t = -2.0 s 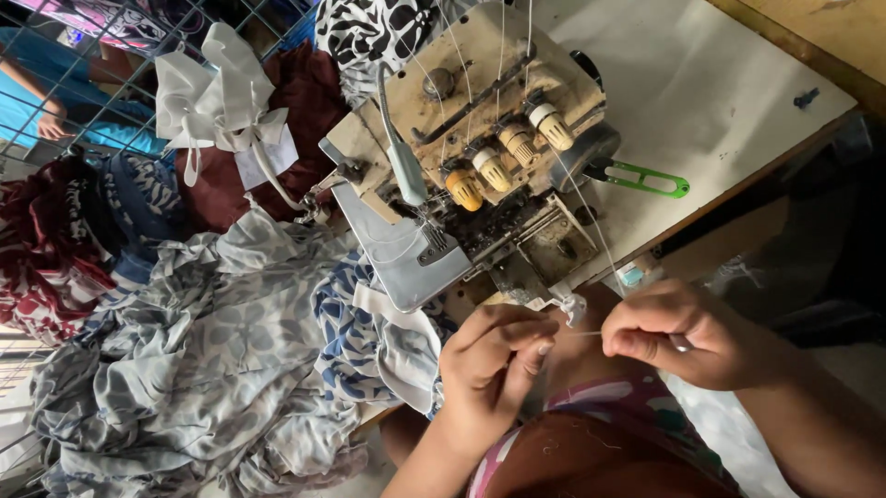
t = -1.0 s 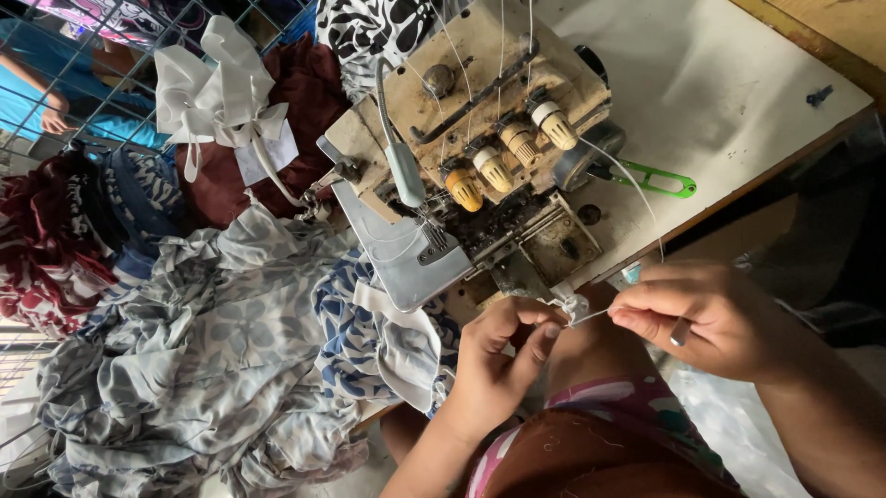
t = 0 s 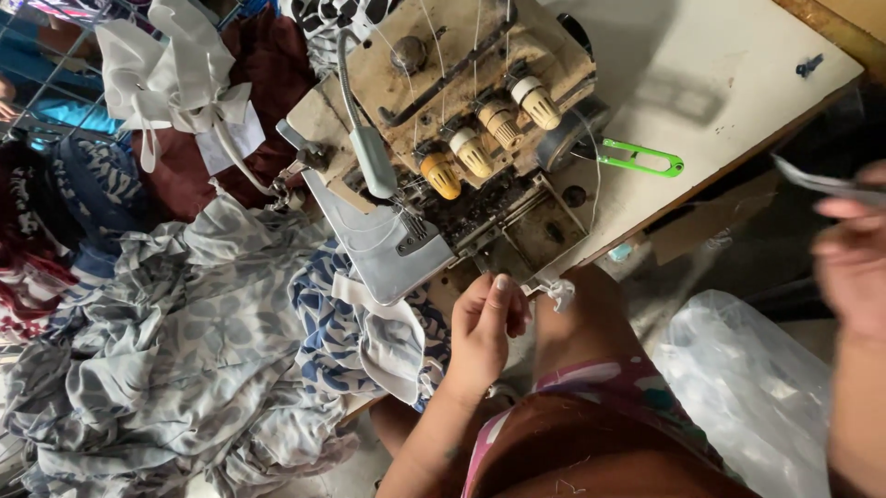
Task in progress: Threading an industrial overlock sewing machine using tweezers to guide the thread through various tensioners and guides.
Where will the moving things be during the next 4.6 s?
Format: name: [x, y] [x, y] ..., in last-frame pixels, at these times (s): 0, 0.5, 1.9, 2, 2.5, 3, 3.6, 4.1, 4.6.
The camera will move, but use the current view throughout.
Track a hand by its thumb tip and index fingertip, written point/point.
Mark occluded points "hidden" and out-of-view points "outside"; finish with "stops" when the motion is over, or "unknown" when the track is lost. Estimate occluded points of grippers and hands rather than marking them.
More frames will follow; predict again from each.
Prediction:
metal tweezers: [838, 187] [642, 291] [630, 190] [619, 190] [578, 190] [575, 188] stops
white thread strand: [594, 214] [588, 218] [593, 123] [595, 115] hidden hidden hidden hidden hidden
left hand: [503, 279]/[518, 314] [511, 276]/[516, 314] [502, 310]/[495, 305] [509, 305]/[494, 300] [514, 300]/[497, 296] [514, 303]/[495, 298] stops
right hand: [885, 223]/[870, 184] [641, 293]/[638, 283] [619, 177]/[601, 166] [596, 178]/[587, 171] [557, 194]/[553, 191] [557, 193]/[559, 191] [544, 195]/[548, 188] [543, 190]/[545, 184] [551, 191]/[544, 186]

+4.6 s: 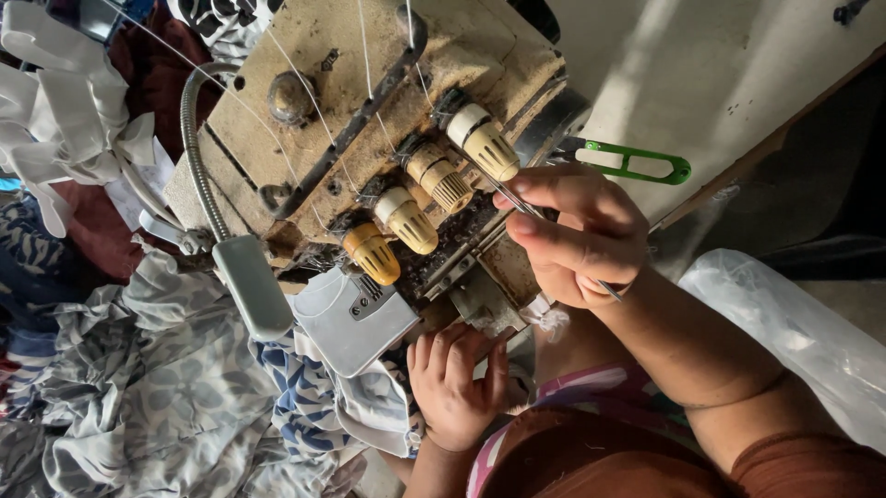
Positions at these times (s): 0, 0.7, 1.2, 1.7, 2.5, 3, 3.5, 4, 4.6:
metal tweezers: [550, 228] [554, 227] [554, 226] [556, 229] [585, 161] [578, 157] [575, 153] [585, 158] [586, 159]
white thread strand: hidden hidden hidden [528, 141] [537, 121] stops
right hand: [526, 232]/[515, 227] [545, 228]/[536, 231] [544, 227]/[537, 226] [538, 225]/[537, 221] [548, 173]/[545, 150] [543, 167]/[541, 146] [539, 163]/[539, 153] [552, 168]/[552, 154] [558, 165]/[556, 153]

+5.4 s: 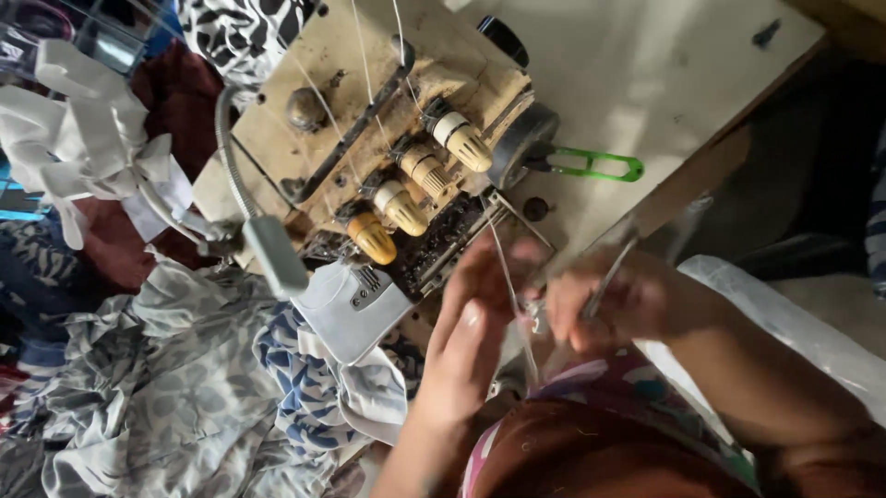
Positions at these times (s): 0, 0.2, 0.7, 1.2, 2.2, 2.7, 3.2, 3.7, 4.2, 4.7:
metal tweezers: [606, 281] [646, 235] [545, 278] [591, 292] [658, 184] [584, 327] [560, 309] [773, 216] [664, 302] [672, 319]
white thread strand: [504, 266] [507, 276] [508, 283] [482, 268] [483, 296] [476, 277] [469, 237] [471, 292] [531, 235] [556, 236]
left hand: [478, 309]/[501, 237] [541, 333]/[566, 345] [529, 409]/[534, 359] [517, 315]/[516, 325] [484, 335]/[492, 313] [491, 410]/[503, 381] [465, 367]/[460, 355] [488, 330]/[492, 326] [507, 310]/[513, 321] [538, 314]/[531, 312]
right hand: [579, 341]/[567, 339] [645, 245]/[595, 243] [549, 323]/[547, 339] [524, 281]/[596, 327] [651, 200]/[650, 182] [520, 366]/[493, 337] [516, 303]/[512, 294] [758, 198]/[765, 172] [744, 283]/[667, 286] [681, 327]/[670, 289]

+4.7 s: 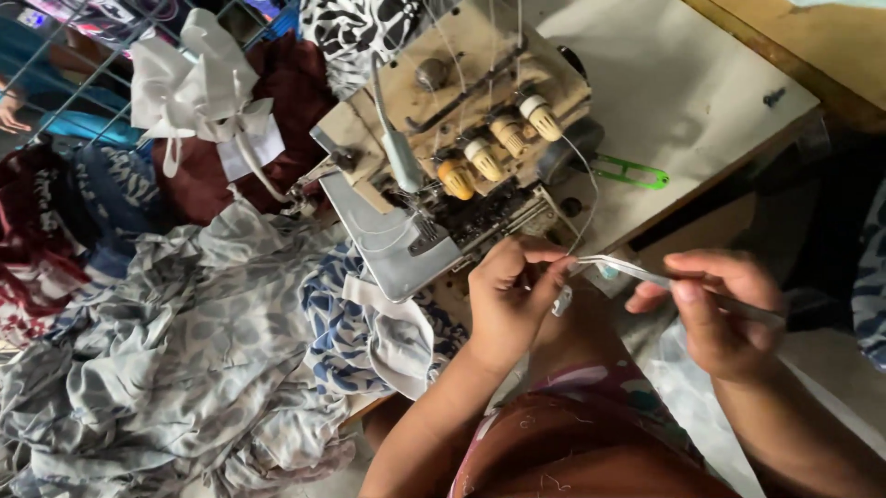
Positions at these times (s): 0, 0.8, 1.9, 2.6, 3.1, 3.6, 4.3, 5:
metal tweezers: [676, 285] [620, 244] [571, 177] [576, 176] [601, 147] [596, 142] [601, 149] [607, 176]
white thread strand: [592, 205] [591, 168] [566, 126] [563, 108] [564, 110] [565, 107] [564, 106] hidden
left hand: [570, 263]/[565, 260] [535, 295]/[517, 267] [511, 304]/[492, 289] stops
right hand: [682, 289]/[676, 263] [637, 257]/[615, 243] [567, 188]/[556, 173] [581, 183]/[568, 166] [599, 144]/[584, 146] [590, 139]/[579, 141] [593, 142]/[579, 161] [589, 177]/[585, 162]

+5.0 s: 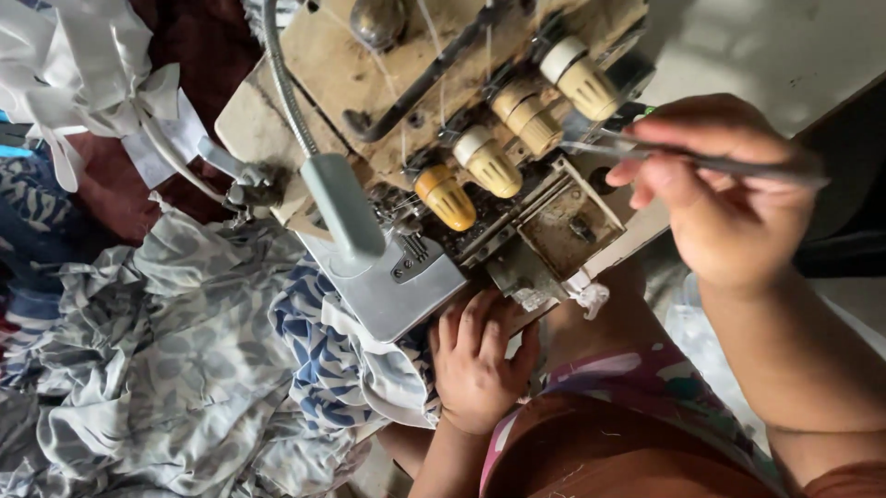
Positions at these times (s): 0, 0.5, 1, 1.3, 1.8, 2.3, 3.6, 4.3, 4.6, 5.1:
metal tweezers: [692, 159] [680, 141] [674, 127] [666, 144] [662, 149] [661, 148] [658, 163] [654, 179] [643, 178] [617, 186]
right hand: [660, 160]/[653, 137] [639, 137]/[626, 122] [637, 126]/[633, 109] [621, 146]/[608, 136] [617, 150]/[602, 138] [614, 151]/[604, 138] [618, 159]/[602, 149] [619, 173]/[615, 168] [601, 177]/[597, 156] [571, 182]/[568, 170]

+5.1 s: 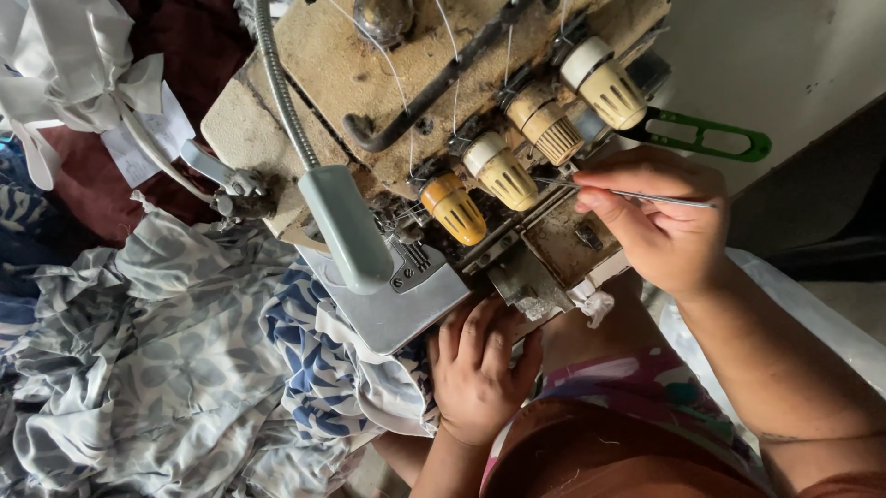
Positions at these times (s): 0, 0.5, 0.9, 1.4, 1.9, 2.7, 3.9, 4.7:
metal tweezers: [630, 195] [628, 195] [634, 194] [633, 196] [637, 198] [649, 212] [624, 177] [620, 172]
right hand: [581, 190]/[578, 177] [578, 193]/[580, 179] [585, 198]/[592, 177] [588, 188]/[583, 179] [586, 195]/[589, 175] [617, 202]/[618, 191] [603, 175]/[601, 172] [586, 165]/[596, 168]

